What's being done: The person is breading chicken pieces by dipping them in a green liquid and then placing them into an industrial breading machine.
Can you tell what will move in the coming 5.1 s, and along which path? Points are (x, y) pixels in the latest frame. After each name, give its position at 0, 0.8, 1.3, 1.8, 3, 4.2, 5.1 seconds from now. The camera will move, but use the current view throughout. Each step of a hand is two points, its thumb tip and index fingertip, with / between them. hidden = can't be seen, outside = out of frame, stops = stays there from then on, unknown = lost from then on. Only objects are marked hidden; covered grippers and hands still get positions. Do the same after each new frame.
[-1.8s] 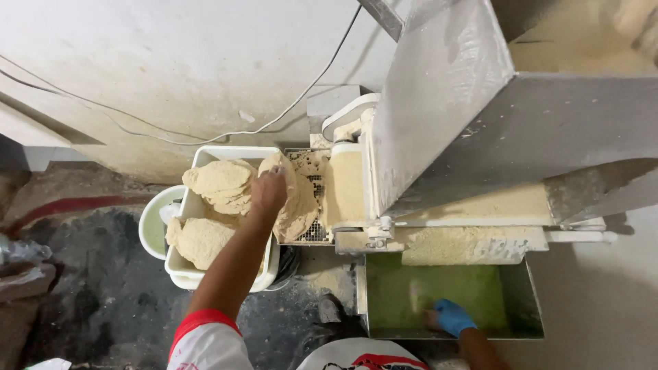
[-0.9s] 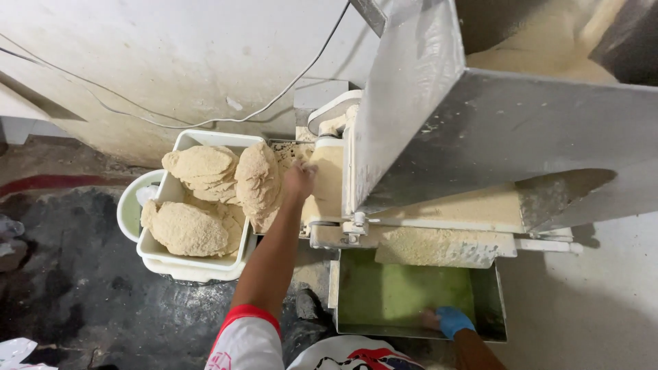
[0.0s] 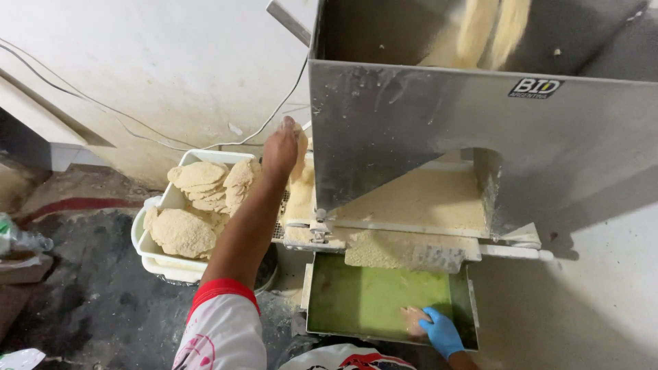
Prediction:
breaded chicken cutlet: (299, 154) (306, 246) (370, 190) (399, 196) hidden (303, 181) (299, 160)
chicken fillet: (414, 321) (412, 315) (416, 315) (421, 318) (459, 207) hidden hidden
left hand: (287, 117)/(299, 145) (302, 206)/(302, 212) (395, 173)/(392, 168) (418, 198)/(404, 182) (317, 270)/(314, 261) (301, 178)/(300, 175) (296, 145)/(296, 144)
right hand: (420, 322)/(421, 315) (414, 315)/(416, 313) (417, 315)/(420, 319) (423, 319)/(425, 323) (478, 203)/(484, 197) (380, 306)/(392, 289) (393, 326)/(398, 308)

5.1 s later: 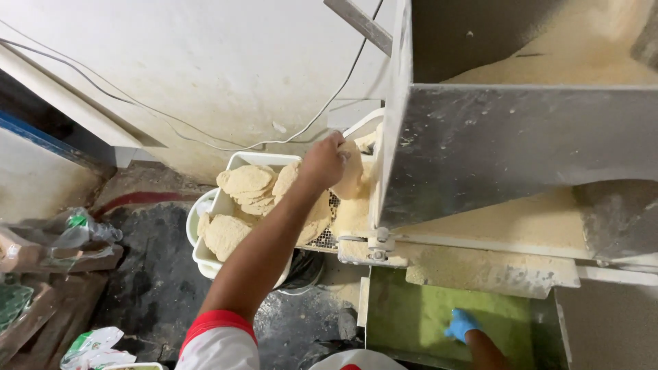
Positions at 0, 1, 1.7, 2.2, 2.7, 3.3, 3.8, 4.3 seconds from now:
breaded chicken cutlet: (349, 171) (292, 185) (296, 192) stops
chicken fillet: hidden hidden (343, 198) (339, 177) (342, 146) (321, 189) (327, 256) (490, 240)
chicken fillet: hidden (472, 351) (476, 343) (447, 326) (467, 305) (461, 294) (461, 321) (452, 323)
left hand: (345, 153)/(344, 151) (280, 194)/(287, 191) (347, 191)/(338, 190) (328, 168)/(326, 158) (317, 135)/(330, 119) (306, 178)/(306, 166) (314, 248)/(313, 234) (476, 228)/(480, 213)
right hand: (446, 335)/(451, 315) (463, 357)/(459, 344) (457, 340)/(471, 343) (458, 328)/(459, 320) (489, 310)/(484, 308) (491, 291)/(485, 283) (479, 324)/(470, 317) (474, 332)/(467, 327)

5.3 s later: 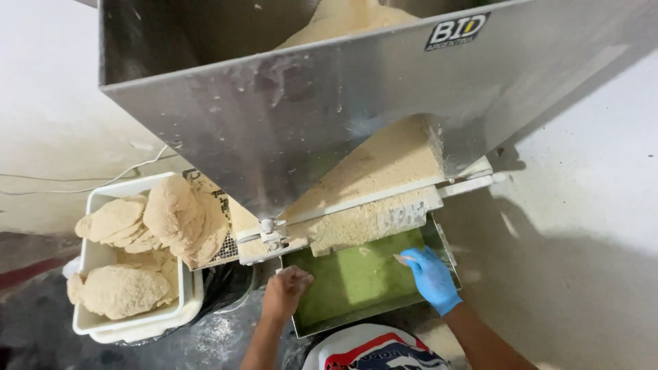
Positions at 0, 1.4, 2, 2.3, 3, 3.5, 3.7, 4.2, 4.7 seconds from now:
chicken fillet: hidden hidden (260, 201) (248, 187) (240, 177) (220, 166) (193, 168) (148, 174) (167, 208)
chicken fillet: (404, 259) (391, 163) hidden hidden hidden hidden hidden hidden hidden
chicken fillet: hidden hidden hidden hidden (349, 266) (369, 264) (376, 259) (386, 264) (372, 268)
left hand: (308, 280)/(308, 281) (246, 193)/(240, 188) (253, 192)/(246, 190) (247, 190)/(241, 188) (226, 165)/(222, 166) (198, 155)/(196, 153) (160, 151)/(159, 151) (133, 189)/(138, 187) (224, 199)/(214, 186)
right hand: (410, 260)/(403, 255) (377, 272)/(387, 244) (339, 270)/(338, 258) (319, 278)/(319, 277) (355, 260)/(354, 262) (372, 255)/(369, 253) (378, 250)/(380, 252) (391, 258)/(395, 259) (370, 259)/(375, 266)

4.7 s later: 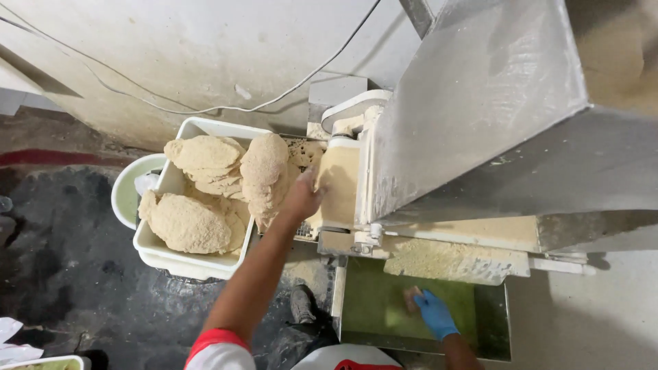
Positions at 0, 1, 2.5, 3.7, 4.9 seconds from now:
chicken fillet: hidden (325, 154) (430, 192) hidden (333, 190)
chicken fillet: (413, 298) (408, 290) (455, 313) (510, 226) hidden
left hand: (330, 183)/(320, 166) (325, 150)/(317, 133) (404, 222)/(416, 210) (365, 276)/(366, 272) (334, 184)/(327, 181)
right hand: (416, 289)/(415, 297) (418, 305)/(419, 288) (467, 313)/(457, 307) (521, 231)/(527, 227) (389, 297)/(384, 289)

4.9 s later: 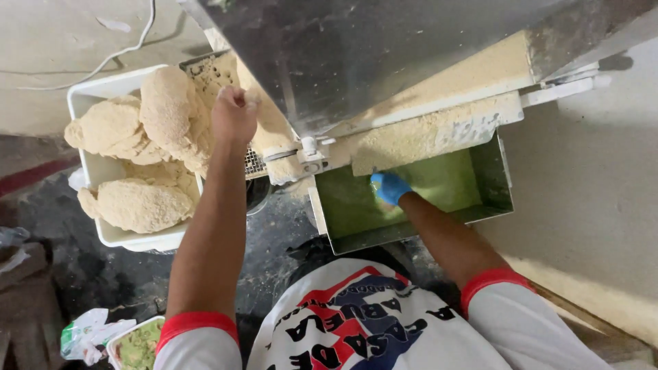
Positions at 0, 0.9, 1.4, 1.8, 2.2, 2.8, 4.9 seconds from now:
chicken fillet: (257, 111) (234, 87) (174, 61) (171, 106) (164, 118) stops
chicken fillet: hidden hidden hidden hidden hidden (238, 100) (399, 69)
chicken fillet: hidden hidden (379, 213) (375, 217) (391, 215) (399, 194) (437, 187)
left hand: (256, 102)/(249, 102) (211, 70)/(211, 73) (119, 27)/(121, 19) (129, 115)/(146, 111) (256, 108)/(241, 98) (236, 90)/(225, 83) (361, 165)/(366, 149)
right hand: (381, 191)/(375, 184) (381, 191)/(374, 190) (376, 217)/(374, 214) (374, 221)/(382, 217) (383, 217)/(397, 221) (389, 197)/(393, 184) (441, 186)/(439, 187)

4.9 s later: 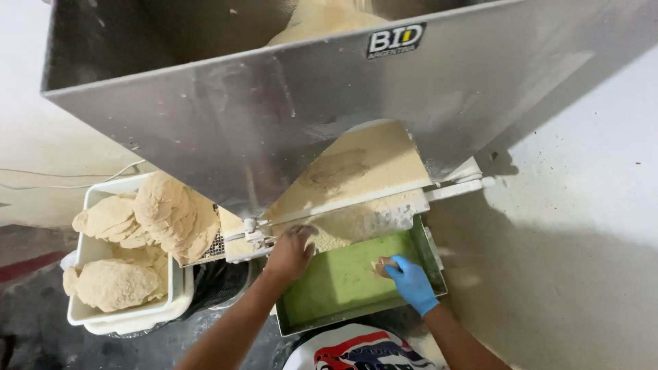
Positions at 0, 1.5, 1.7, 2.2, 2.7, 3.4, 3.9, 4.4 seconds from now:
chicken fillet: (335, 172) hidden hidden (248, 199) (229, 191) (210, 186) (132, 156) (145, 204)
chicken fillet: hidden hidden (336, 271) (356, 279) hidden hidden (342, 298) (343, 298)
left hand: (308, 243)/(314, 230) (228, 225)/(225, 215) (243, 200)/(233, 191) (245, 194)/(236, 201) (211, 193)/(211, 189) (188, 179)/(187, 167) (91, 158)/(107, 144) (128, 217)/(142, 204)
right hand: (386, 265)/(387, 268) (330, 270)/(332, 266) (334, 274)/(338, 264) (356, 276)/(363, 279) (348, 294)/(343, 263) (343, 295)/(342, 289) (337, 299)/(347, 298) (347, 310)/(355, 305)

